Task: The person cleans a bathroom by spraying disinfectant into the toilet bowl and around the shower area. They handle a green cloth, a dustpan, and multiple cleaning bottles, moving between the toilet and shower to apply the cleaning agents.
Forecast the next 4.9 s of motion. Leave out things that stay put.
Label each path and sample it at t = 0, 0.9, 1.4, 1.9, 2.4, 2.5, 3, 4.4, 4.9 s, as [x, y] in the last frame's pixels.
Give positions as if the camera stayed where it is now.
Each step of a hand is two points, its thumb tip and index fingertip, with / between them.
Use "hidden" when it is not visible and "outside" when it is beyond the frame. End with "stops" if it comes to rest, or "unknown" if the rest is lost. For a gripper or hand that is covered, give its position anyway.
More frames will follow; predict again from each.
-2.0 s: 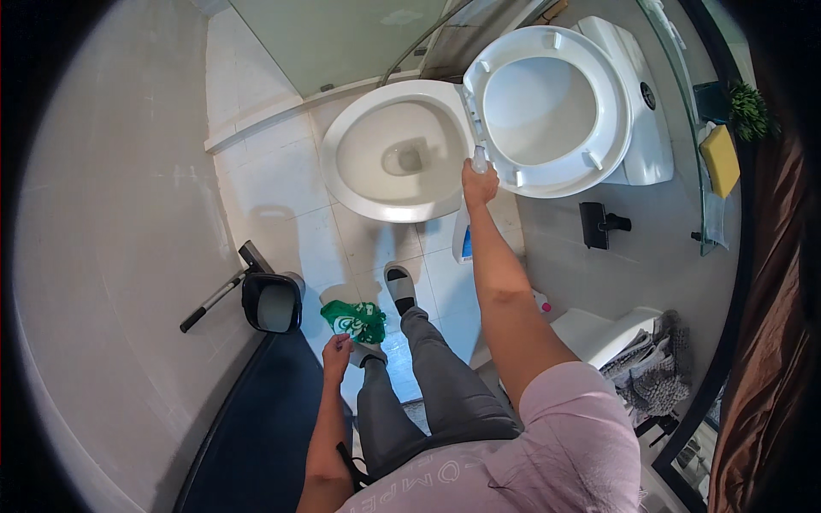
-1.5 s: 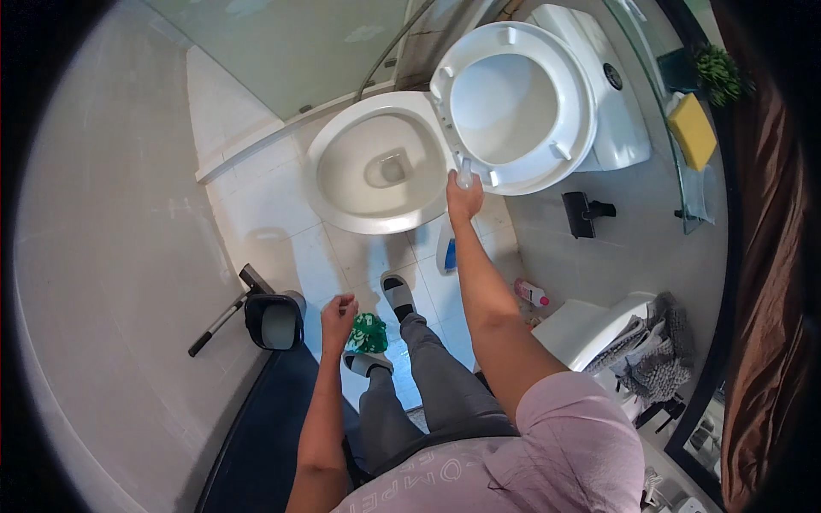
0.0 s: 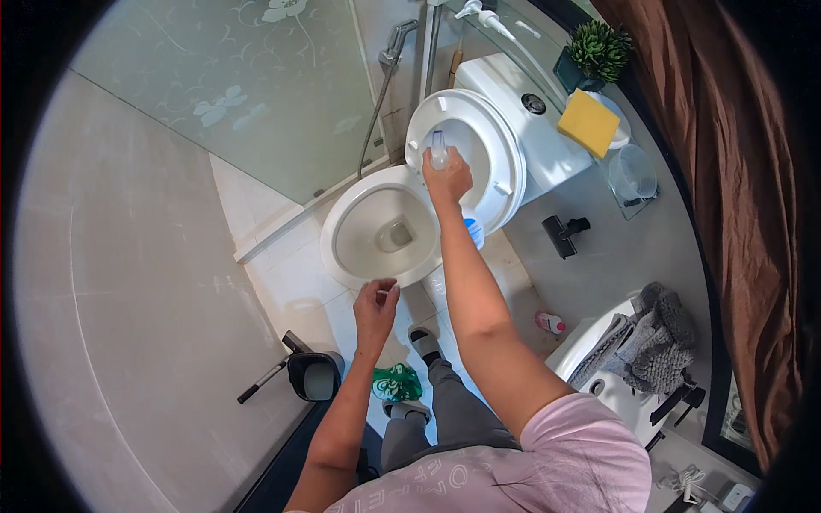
spray bottle with blue label: [452, 182] [493, 290] [479, 257] [460, 267] [416, 239] [394, 228] [412, 283] [478, 264] [495, 278]
white toilet seat ring: [462, 158] [460, 166] [388, 214] [379, 228] [373, 232] [373, 232] [373, 232] hidden hidden
white oval toilet lid: [471, 154] [471, 154] [471, 154] [471, 154] [471, 154] [471, 154] [471, 154] [382, 217] [386, 227]
left hand: [396, 287]/[392, 282] [502, 151]/[504, 151] [352, 247]/[352, 247] [331, 284]/[336, 276] [333, 296]/[331, 280] [338, 308]/[336, 294] [348, 323]/[347, 314] [353, 260]/[345, 261] [343, 281]/[337, 288]
right hand: [429, 152]/[445, 157] [488, 253]/[493, 258] [467, 250]/[475, 253] [447, 222]/[458, 227] [393, 221]/[405, 220] [375, 226]/[388, 226] [391, 274]/[406, 271] [465, 231]/[477, 233] [491, 231]/[502, 240]

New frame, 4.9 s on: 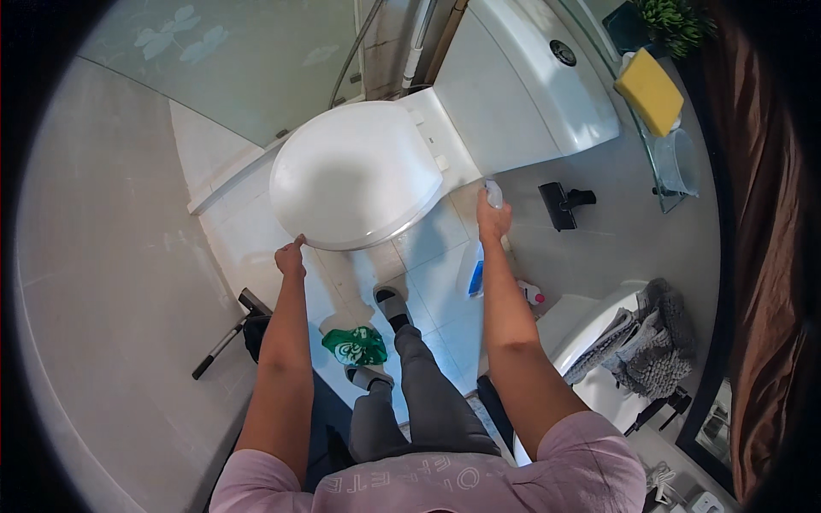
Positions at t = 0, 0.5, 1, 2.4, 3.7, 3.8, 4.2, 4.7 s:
spray bottle with blue label: [480, 244] [467, 204] [455, 253] [478, 361] [490, 352] [491, 354] [496, 367] [492, 367]
left hand: [302, 236]/[294, 244] [311, 264]/[301, 270] [328, 354]/[323, 355] [356, 386]/[353, 383] [423, 388]/[421, 386] stops
right hand: [481, 189]/[491, 201] [455, 158]/[467, 162] [456, 197]/[464, 203] [498, 319]/[502, 324] [521, 328]/[519, 334] [522, 333]/[518, 337] [530, 349]/[527, 355] [504, 332]/[508, 335]

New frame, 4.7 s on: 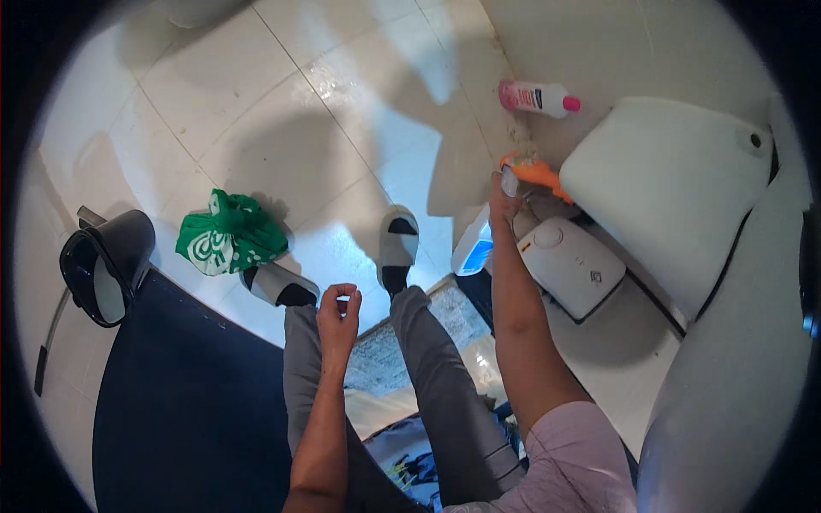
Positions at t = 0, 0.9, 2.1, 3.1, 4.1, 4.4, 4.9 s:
spray bottle with blue label: [481, 235] [492, 71] [487, 118] [489, 195] [477, 206] [435, 181] [226, 156]
left hand: [355, 294]/[351, 290] [343, 268]/[340, 263] [342, 271]/[338, 267] [361, 284]/[357, 280] [362, 279]/[357, 275] [356, 280]/[350, 276] [334, 274]/[330, 271]
right hand: [498, 170]/[503, 177] outside/[502, 2] [516, 41]/[522, 51] [515, 126]/[516, 135] [503, 146]/[501, 157] [431, 113]/[435, 113] [192, 160]/[206, 143]

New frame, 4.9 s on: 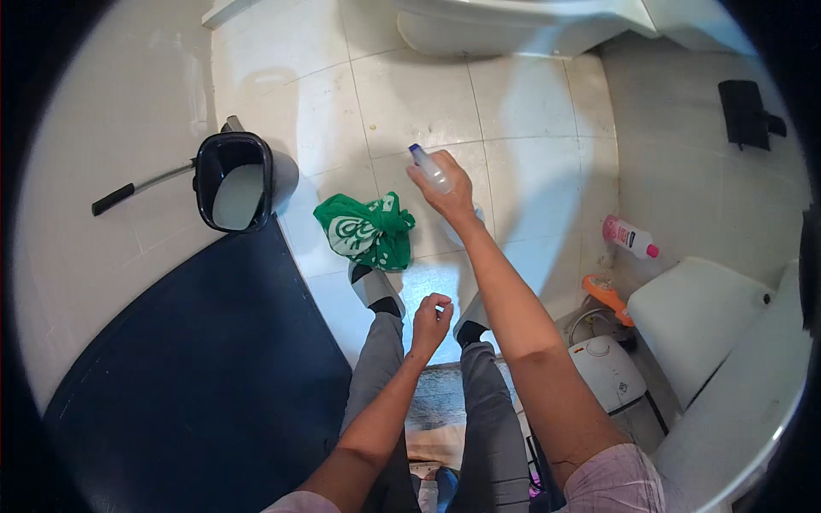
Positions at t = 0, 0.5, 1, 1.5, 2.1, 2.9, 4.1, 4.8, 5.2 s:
spray bottle with blue label: [439, 182] [505, 136] hidden hidden hidden hidden hidden hidden hidden
left hand: [449, 306]/[446, 302] [341, 322]/[341, 321] [232, 235]/[237, 233] [208, 75]/[212, 85] [149, 63]/[151, 67] unknown
right hand: [414, 168]/[425, 162] [464, 100]/[485, 83] unknown

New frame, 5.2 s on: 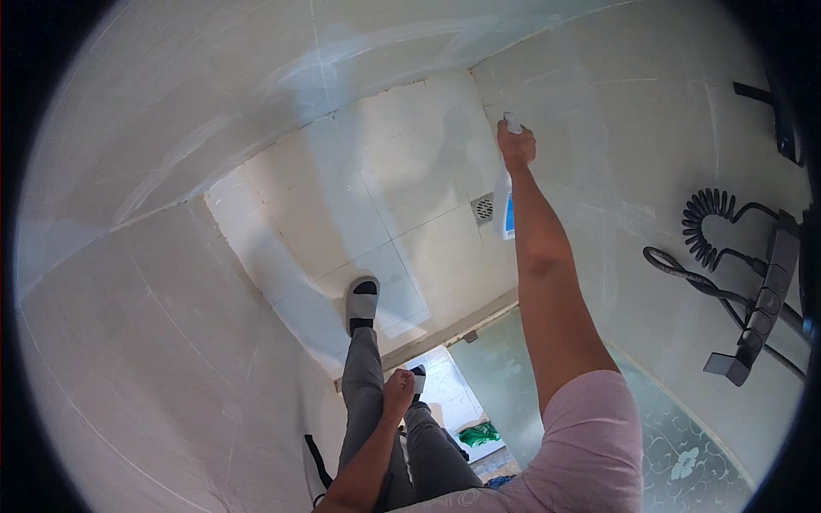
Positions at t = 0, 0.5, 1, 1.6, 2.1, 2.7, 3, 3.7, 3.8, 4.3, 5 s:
spray bottle with blue label: [508, 186] [519, 159] [525, 157] [459, 123] [444, 126] [362, 144] [327, 187] [250, 247] [263, 239] [483, 173] [517, 207]
right hand: [501, 120]/[516, 130] [506, 144]/[518, 150] [511, 142]/[523, 148] [444, 117]/[456, 120] [424, 118]/[438, 123] [340, 145]/[357, 140] [273, 188]/[282, 174] [198, 246]/[208, 230] [214, 232]/[228, 213] [480, 104]/[493, 113] [514, 142]/[533, 151]

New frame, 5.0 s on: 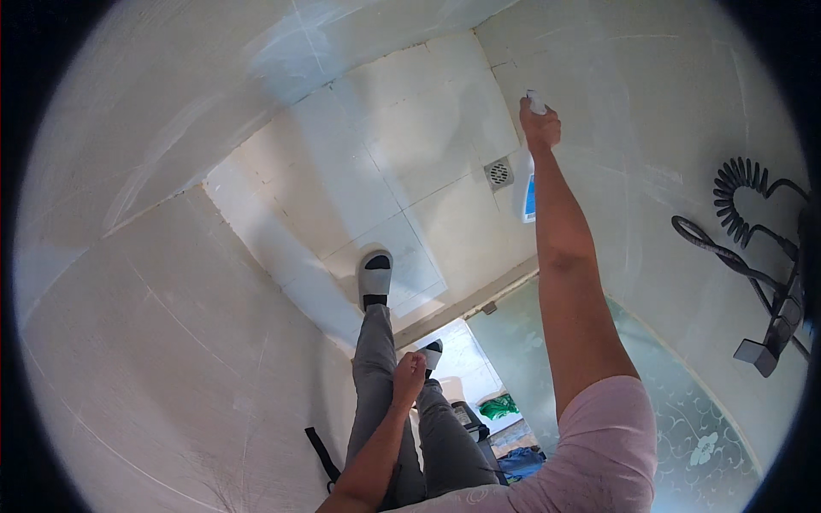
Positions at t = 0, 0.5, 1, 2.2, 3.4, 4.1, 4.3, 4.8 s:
spray bottle with blue label: [530, 169] [535, 246] [548, 222] [555, 164] [530, 407] [551, 491] [560, 497] [555, 490]
left hand: [423, 358]/[421, 357] [423, 362]/[423, 360] [426, 360]/[425, 363] [426, 360]/[424, 360] [429, 388]/[428, 380] [480, 448]/[477, 440] [519, 455]/[518, 448] [548, 452]/[547, 446]
right hand: [522, 100]/[542, 110] [541, 177]/[547, 191] [558, 163]/[566, 173] [542, 154]/[555, 160] [551, 390]/[558, 376] [549, 497]/[560, 483] [570, 497]/[572, 487] [567, 487]/[563, 483]

